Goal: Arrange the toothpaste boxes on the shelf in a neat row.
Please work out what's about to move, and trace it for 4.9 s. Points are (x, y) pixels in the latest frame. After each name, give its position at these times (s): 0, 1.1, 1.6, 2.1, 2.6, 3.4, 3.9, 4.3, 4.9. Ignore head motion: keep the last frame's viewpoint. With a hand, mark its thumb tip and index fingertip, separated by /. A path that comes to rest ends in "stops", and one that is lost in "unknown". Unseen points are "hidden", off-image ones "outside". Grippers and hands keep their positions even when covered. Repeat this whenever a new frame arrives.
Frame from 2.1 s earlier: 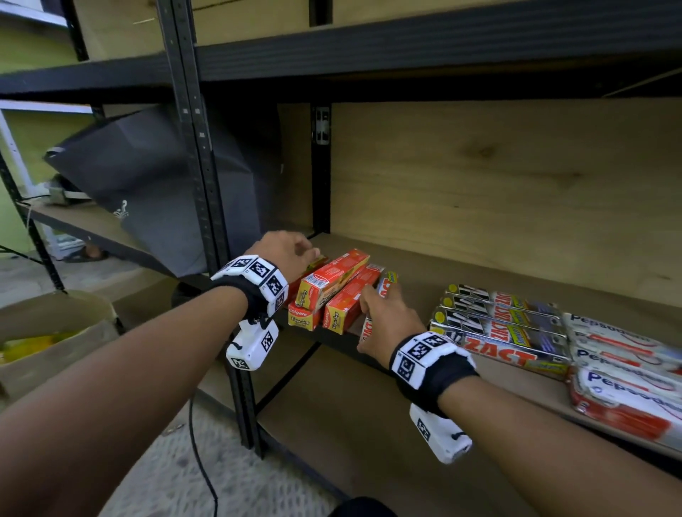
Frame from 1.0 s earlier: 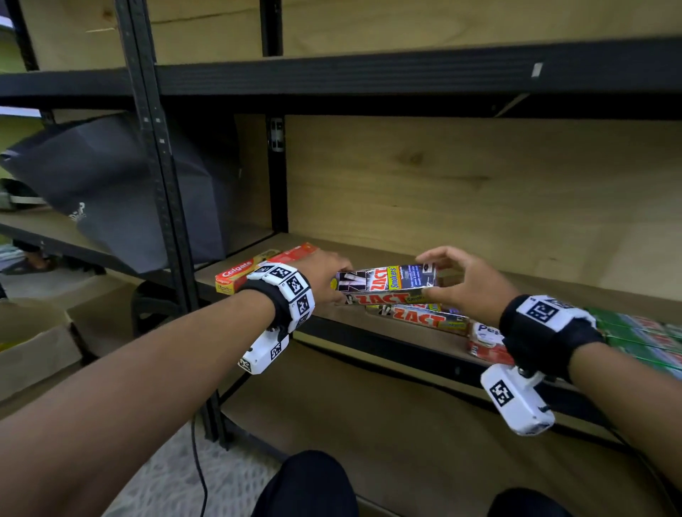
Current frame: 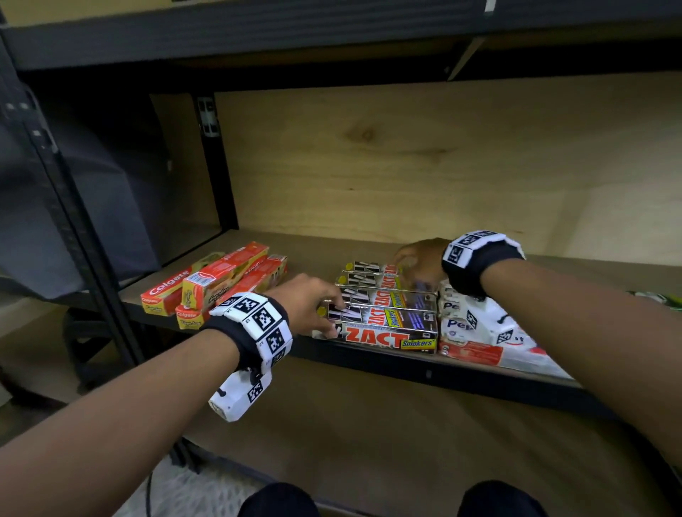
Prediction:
black Zact toothpaste box: (380, 328) (349, 327) stops
red Colgate toothpaste box: (226, 273) (243, 255) (226, 265) (186, 248) (187, 259) (172, 257) stops
red Colgate toothpaste box: (256, 280) (256, 280) (256, 280) (256, 280) (256, 280) (262, 290) (279, 275) (282, 278) (270, 271)
red Colgate toothpaste box: (199, 313) (199, 313) (199, 313) (199, 313) (199, 313) (195, 291) (207, 307) (222, 311) (240, 316)
left hand: (337, 333)/(343, 307) (251, 276)/(249, 257) (219, 279)/(222, 260) (177, 253)/(183, 236) (181, 263)/(184, 250) (200, 332)/(222, 281) (200, 332)/(226, 302) (220, 327)/(243, 291) (269, 291)/(239, 281)
right hand: (400, 275)/(392, 264) (297, 294)/(290, 287) (268, 339)/(266, 326) (264, 340)/(261, 325) (256, 325)/(266, 315) (244, 316)/(248, 303) (286, 268)/(276, 263) (299, 274)/(276, 266) (278, 279)/(283, 269)

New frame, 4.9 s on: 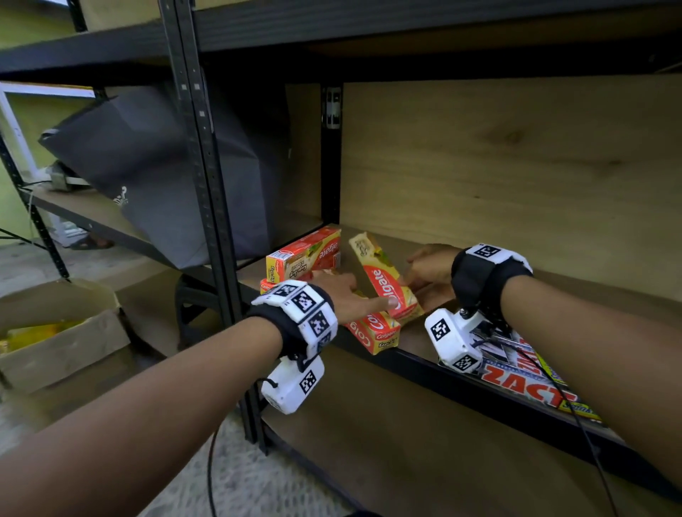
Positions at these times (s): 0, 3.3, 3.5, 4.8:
red Colgate toothpaste box: (305, 253) (305, 253) (305, 253) (328, 242)
red Colgate toothpaste box: (384, 277) (408, 271) (410, 272) (394, 264)
red Colgate toothpaste box: (368, 327) (413, 292) (414, 291) (402, 287)
right hand: (402, 290)/(403, 278) (432, 307)/(439, 279) (436, 305)/(443, 278) (437, 304)/(432, 274)

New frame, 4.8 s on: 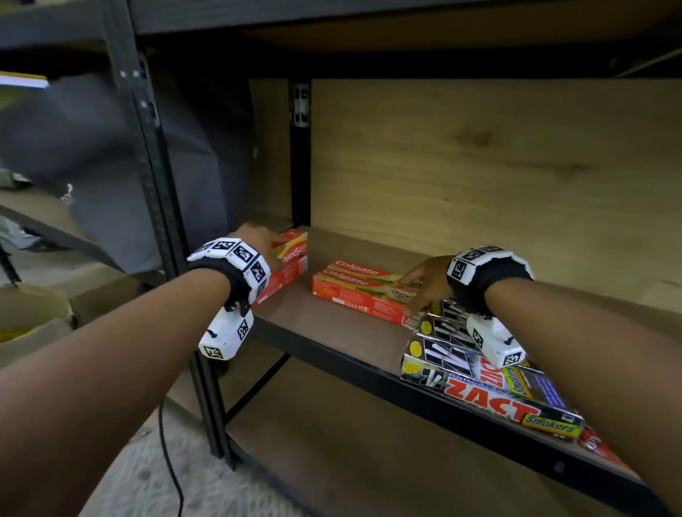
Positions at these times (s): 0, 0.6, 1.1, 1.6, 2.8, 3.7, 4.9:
red Colgate toothpaste box: (286, 246) (286, 236) (318, 219) (342, 294) (343, 310) (348, 324) (348, 324)
red Colgate toothpaste box: (282, 277) (282, 277) (282, 277) (282, 277) (266, 279) (327, 294) (341, 344)
left hand: (284, 265)/(288, 240) (285, 236)/(279, 211) (312, 223)/(312, 213) (320, 294)/(308, 276) (252, 302)/(236, 282) (286, 294)/(305, 263) (298, 315)/(313, 296)
right hand: (403, 311)/(400, 279) (360, 287)/(365, 265) (344, 260)/(333, 250) (380, 324)/(388, 293) (398, 328)/(398, 301) (381, 317)/(390, 283) (388, 359)/(388, 325)

